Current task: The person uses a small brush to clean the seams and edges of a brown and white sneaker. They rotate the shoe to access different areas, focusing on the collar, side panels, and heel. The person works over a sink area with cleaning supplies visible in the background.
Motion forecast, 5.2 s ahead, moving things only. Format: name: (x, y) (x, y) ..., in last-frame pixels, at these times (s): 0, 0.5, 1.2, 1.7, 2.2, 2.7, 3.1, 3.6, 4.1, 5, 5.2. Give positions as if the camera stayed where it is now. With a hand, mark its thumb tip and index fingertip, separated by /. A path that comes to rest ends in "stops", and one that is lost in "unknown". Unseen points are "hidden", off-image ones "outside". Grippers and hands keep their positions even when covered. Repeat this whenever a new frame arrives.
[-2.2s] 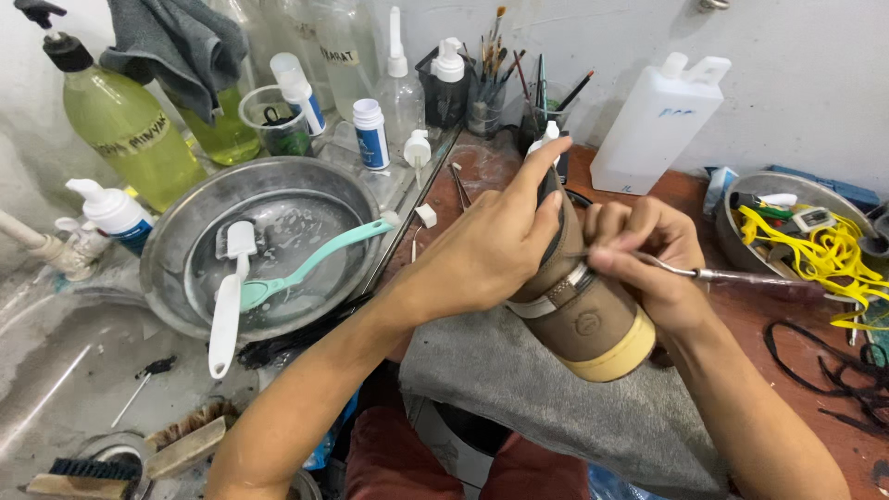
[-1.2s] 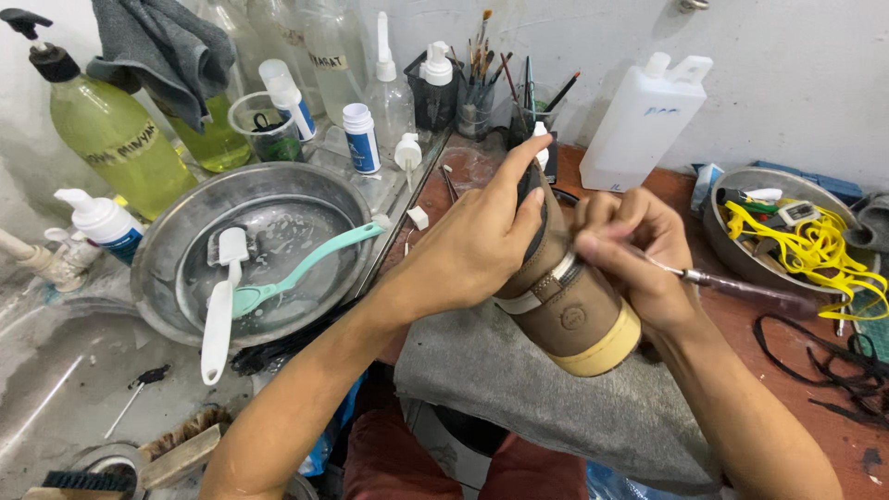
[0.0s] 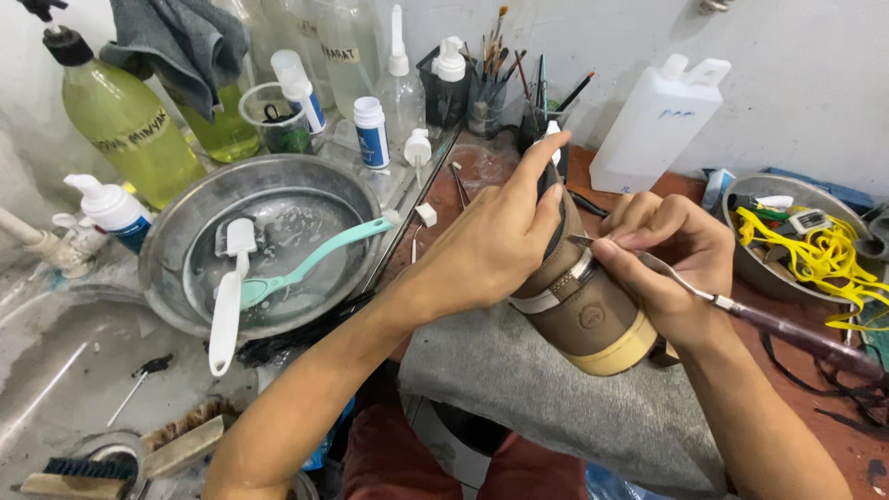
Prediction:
brown and white high-top sneaker: (575, 285) (573, 285) (573, 282) (576, 273) (567, 259) (566, 260) (568, 258) (569, 259) (562, 261) (537, 263) (539, 263)
palette knife with dark wooden handle: (725, 304) (723, 310) (719, 288) (734, 312) (728, 323) (726, 311) (727, 341) (726, 334) (724, 326) (708, 313) (687, 288)
left hand: (557, 190)/(567, 133) (559, 192)/(568, 136) (556, 185)/(564, 134) (547, 179)/(551, 126) (536, 165)/(539, 115) (534, 168)/(538, 117) (532, 162)/(539, 115) (542, 165)/(547, 123) (545, 170)/(544, 130) (522, 171)/(519, 124) (523, 172)/(521, 123)
right hand: (599, 245)/(639, 256) (594, 255)/(636, 265) (601, 257)/(637, 257) (630, 212)/(577, 217) (636, 226)/(578, 192) (619, 221)/(577, 191) (626, 253)/(581, 245) (644, 251)/(618, 184) (636, 236)/(624, 152) (612, 239)/(585, 171) (599, 209)/(578, 157)

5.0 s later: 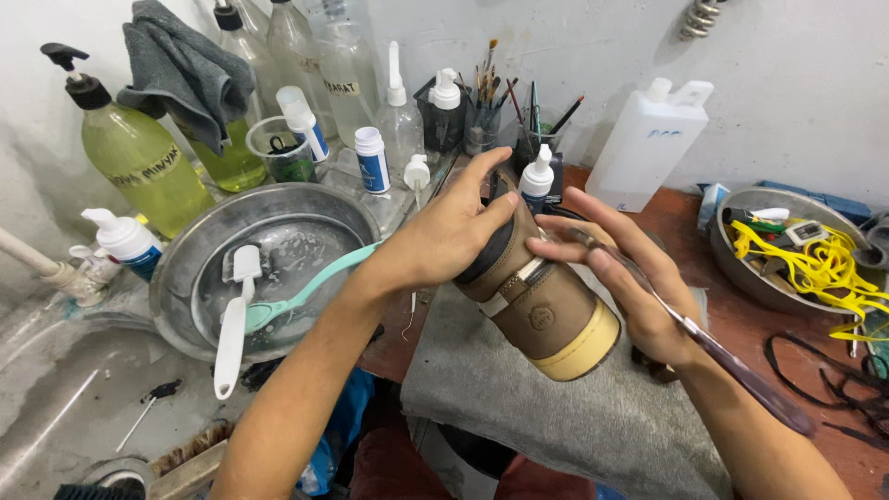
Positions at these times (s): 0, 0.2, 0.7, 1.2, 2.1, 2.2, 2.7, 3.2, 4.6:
brown and white high-top sneaker: (531, 282) (532, 281) (536, 290) (536, 294) (525, 289) (530, 297) (526, 298) (517, 311) (522, 284)
palette knife with dark wooden handle: (692, 328) (674, 304) (670, 310) (694, 352) (684, 354) (683, 351) (671, 357) (644, 319) (656, 319)
left hand: (512, 195)/(510, 149) (513, 195)/(511, 149) (523, 201)/(521, 151) (520, 202)/(520, 155) (509, 198)/(513, 153) (521, 205)/(523, 156) (519, 206)/(526, 161) (527, 220)/(536, 157) (495, 197)/(502, 145)
right hand: (596, 258)/(570, 193) (586, 229)/(565, 180) (585, 234)/(564, 179) (596, 281)/(557, 233) (592, 275)/(544, 255) (594, 268)/(546, 249) (584, 274)/(543, 234) (569, 236)/(545, 199) (570, 238)/(535, 209)

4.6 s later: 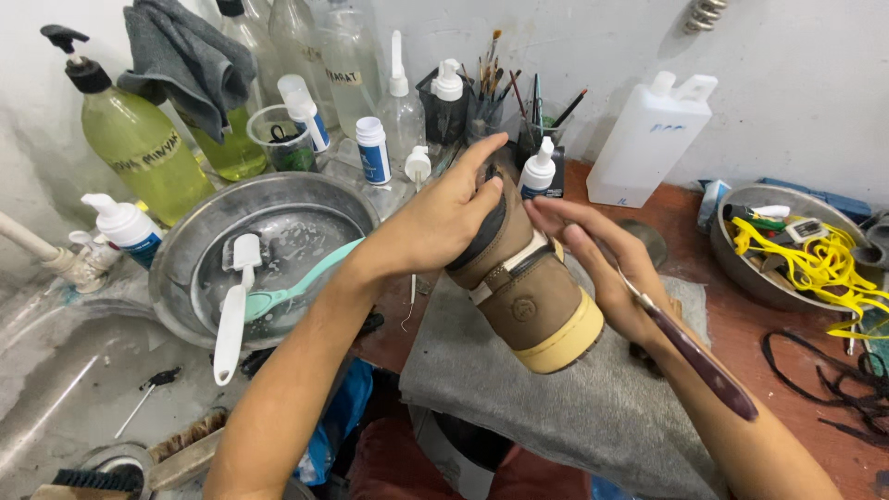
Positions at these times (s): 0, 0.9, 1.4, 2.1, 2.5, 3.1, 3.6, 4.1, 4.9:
brown and white high-top sneaker: (520, 274) (516, 285) (517, 288) (518, 287) (516, 281) (520, 282) (525, 296) (520, 293) (513, 273)
palette knife with dark wooden handle: (653, 308) (638, 311) (639, 305) (647, 324) (636, 301) (642, 314) (643, 312) (642, 302) (674, 335)
left hand: (493, 186)/(502, 134) (502, 193)/(511, 141) (511, 190)/(522, 142) (506, 191)/(519, 143) (502, 187)/(508, 138) (506, 190)/(514, 139) (519, 200)/(530, 149) (514, 197)/(525, 148) (494, 176)/(502, 131)
right hand: (568, 227)/(533, 198) (560, 224)/(530, 193) (567, 225)/(540, 196) (568, 241)/(536, 209) (564, 223)/(533, 196) (564, 230)/(531, 207) (570, 227)/(541, 197) (567, 225)/(540, 198) (591, 248)/(547, 230)

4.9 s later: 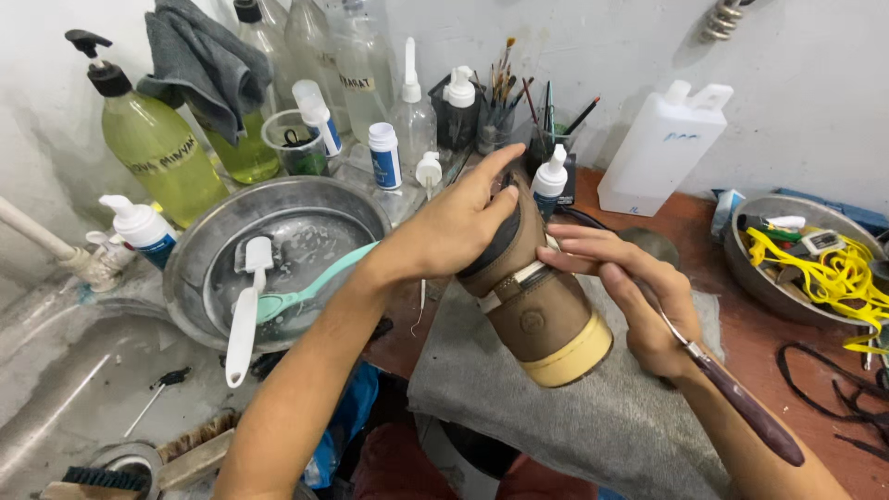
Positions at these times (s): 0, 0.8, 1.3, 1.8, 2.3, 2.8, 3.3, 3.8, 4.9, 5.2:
brown and white high-top sneaker: (528, 283) (541, 295) (545, 304) (527, 280) (532, 289) (536, 300) (532, 290) (530, 293) (580, 235) (643, 254)
palette knife with dark wooden handle: (694, 351) (666, 328) (669, 344) (694, 358) (696, 362) (687, 397) (683, 361) (669, 344) (638, 357) (780, 387)
left hand: (512, 187)/(519, 142) (526, 202)/(530, 151) (539, 206)/(545, 161) (516, 186)/(521, 143) (519, 191)/(527, 147) (529, 200)/(538, 155) (520, 191)/(526, 145) (522, 198)/(534, 148) (557, 209)/(555, 114) (601, 266)/(604, 108)
right hand: (610, 261)/(564, 241) (590, 236)/(554, 212) (593, 255)/(558, 221) (601, 269)/(552, 243) (616, 274)/(568, 247) (596, 304)/(546, 275) (597, 263)/(554, 235) (586, 249)/(547, 217) (596, 269)/(637, 231) (729, 255)/(771, 197)

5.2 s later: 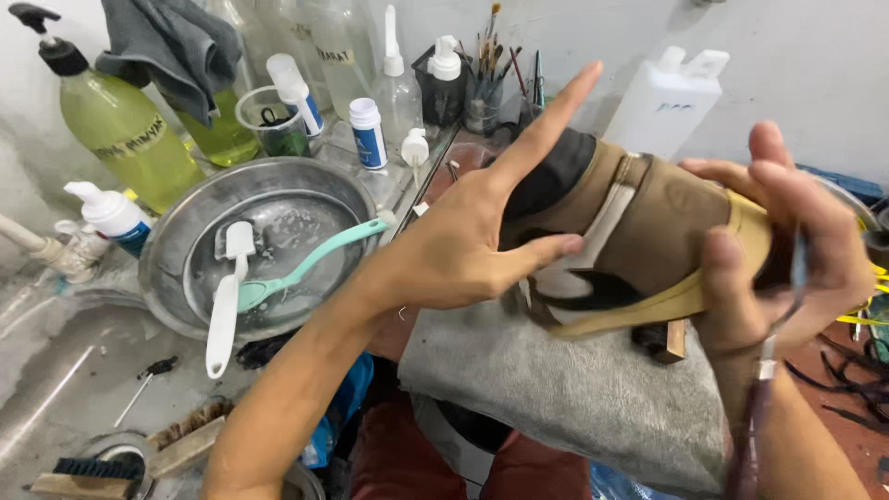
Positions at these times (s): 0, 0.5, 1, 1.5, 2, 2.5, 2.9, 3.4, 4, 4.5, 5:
brown and white high-top sneaker: (628, 233) (620, 220) (601, 252) (558, 241) (564, 263) (548, 259) (545, 254) (544, 258) (546, 242) stops
palette knife with dark wooden handle: (767, 368) (782, 305) (720, 407) (692, 349) (719, 308) (661, 299) (670, 285) (664, 298) (746, 321) (742, 320) (710, 303)
left hand: (584, 247)/(585, 75) (541, 218)/(552, 130) (589, 199)/(567, 218) (548, 175)/(516, 227) (557, 193)/(514, 242) (549, 183)/(501, 234) (541, 177)/(496, 225) (542, 187)/(489, 213) (533, 162)/(483, 195) (536, 166)/(487, 199) (532, 159)/(488, 201)
right hand: (718, 232)/(764, 169) (765, 171)/(748, 132) (728, 298)/(708, 240) (668, 230)/(628, 195) (637, 203)/(603, 179) (583, 211)/(579, 230) (601, 194)/(593, 228) (594, 208)/(555, 169) (718, 228)/(617, 224) (687, 220)/(604, 201) (663, 202)/(621, 167)

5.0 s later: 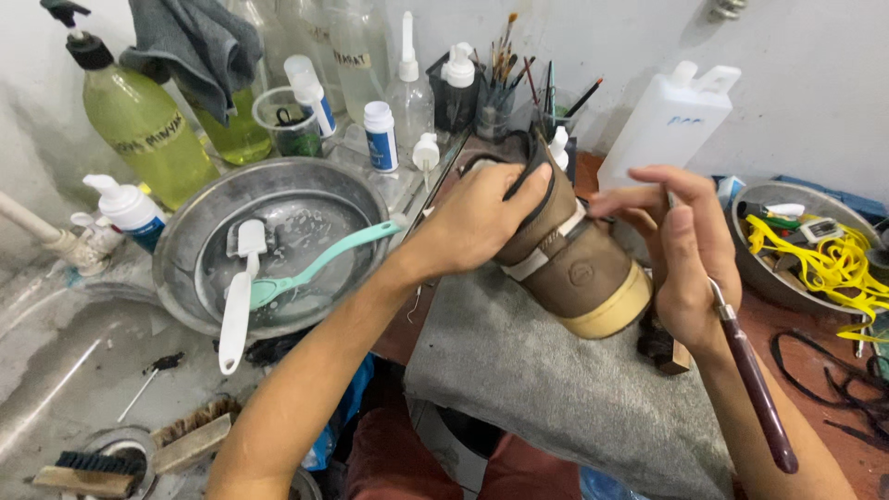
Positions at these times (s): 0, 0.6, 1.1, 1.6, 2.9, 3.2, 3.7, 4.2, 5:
brown and white high-top sneaker: (564, 247) (576, 260) (589, 262) (591, 266) (594, 273) stops
palette knife with dark wooden handle: (726, 314) (742, 268) (740, 301) (737, 328) (747, 331) (749, 338) stops
left hand: (551, 167)/(505, 207) (564, 185)/(516, 226) (574, 191)/(537, 237) (579, 194)/(546, 239) (583, 205)/(547, 247) stops
right hand: (683, 213)/(640, 178) (631, 214)/(651, 216) (618, 233)/(635, 250) (618, 237)/(638, 256) (613, 252)/(647, 276) (606, 277)/(634, 294) (606, 267)/(650, 289) (614, 263)/(650, 285) (613, 264)/(650, 284)

